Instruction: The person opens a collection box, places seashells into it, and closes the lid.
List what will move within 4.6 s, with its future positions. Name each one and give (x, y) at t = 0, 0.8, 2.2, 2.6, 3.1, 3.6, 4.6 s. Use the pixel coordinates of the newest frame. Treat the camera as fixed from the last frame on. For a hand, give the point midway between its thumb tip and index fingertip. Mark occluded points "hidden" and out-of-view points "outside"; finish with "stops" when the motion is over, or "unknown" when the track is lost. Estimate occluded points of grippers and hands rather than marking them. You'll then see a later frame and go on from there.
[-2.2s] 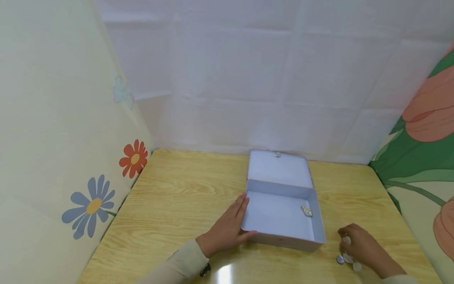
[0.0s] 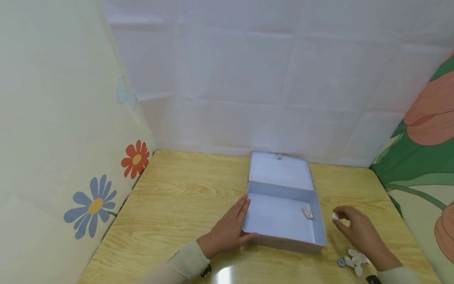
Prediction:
white oval seashell: (335, 216) (309, 208) (307, 212) (307, 212) (282, 207) stops
right hand: (316, 215) (294, 207) (290, 212) (289, 212) (289, 212) (291, 213) (323, 222)

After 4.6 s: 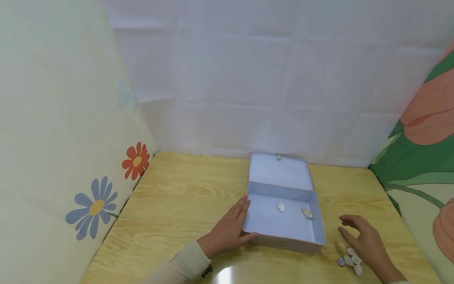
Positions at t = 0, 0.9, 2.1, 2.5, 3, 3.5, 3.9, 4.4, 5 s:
white oval seashell: (352, 252) (352, 252) (353, 251) (354, 251) (351, 244) (342, 224) (333, 214) (317, 213) (310, 216)
right hand: (323, 222) (329, 241) (331, 248) (331, 248) (329, 242) (321, 223) (312, 213) (298, 212) (291, 215)

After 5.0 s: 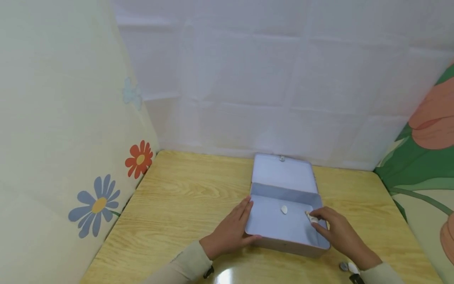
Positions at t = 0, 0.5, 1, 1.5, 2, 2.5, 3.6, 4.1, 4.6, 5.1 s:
white oval seashell: (314, 219) (313, 219) (313, 219) (312, 233) stops
right hand: (294, 218) (294, 217) (294, 217) (294, 217) (294, 218) (304, 216) (338, 243) (341, 255) stops

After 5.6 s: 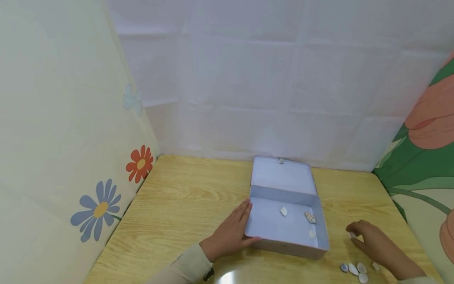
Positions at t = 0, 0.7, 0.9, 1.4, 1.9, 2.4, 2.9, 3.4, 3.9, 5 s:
white oval seashell: (352, 235) (321, 212) (316, 213) (307, 214) (307, 217) (306, 217) (306, 218) (295, 219) stops
right hand: (331, 235) (302, 211) (298, 211) (289, 213) (288, 216) (288, 216) (288, 216) (289, 216) (314, 211) (348, 260)

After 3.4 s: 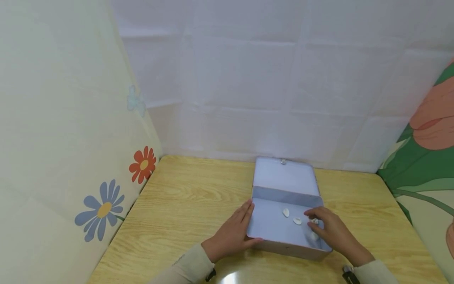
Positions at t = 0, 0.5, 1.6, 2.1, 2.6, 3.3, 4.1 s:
small tan seashell: hidden hidden hidden (378, 267) (378, 265) (357, 237) (313, 214)
right hand: (291, 217) (317, 212) (352, 262) (356, 265) (357, 262) (336, 233) (299, 208)

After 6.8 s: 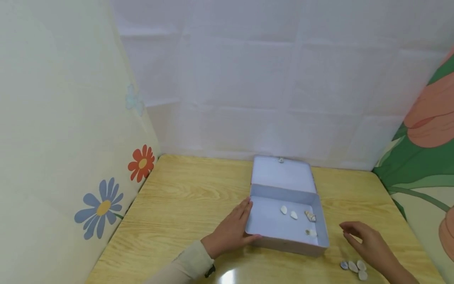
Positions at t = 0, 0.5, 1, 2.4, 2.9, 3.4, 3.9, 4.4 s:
white rounded seashell: (361, 265) (361, 265) (360, 266) (356, 261) (349, 233) (306, 213) (300, 215) (300, 218)
right hand: (324, 228) (332, 246) (333, 258) (332, 250) (327, 220) (289, 202) (282, 203) (283, 208)

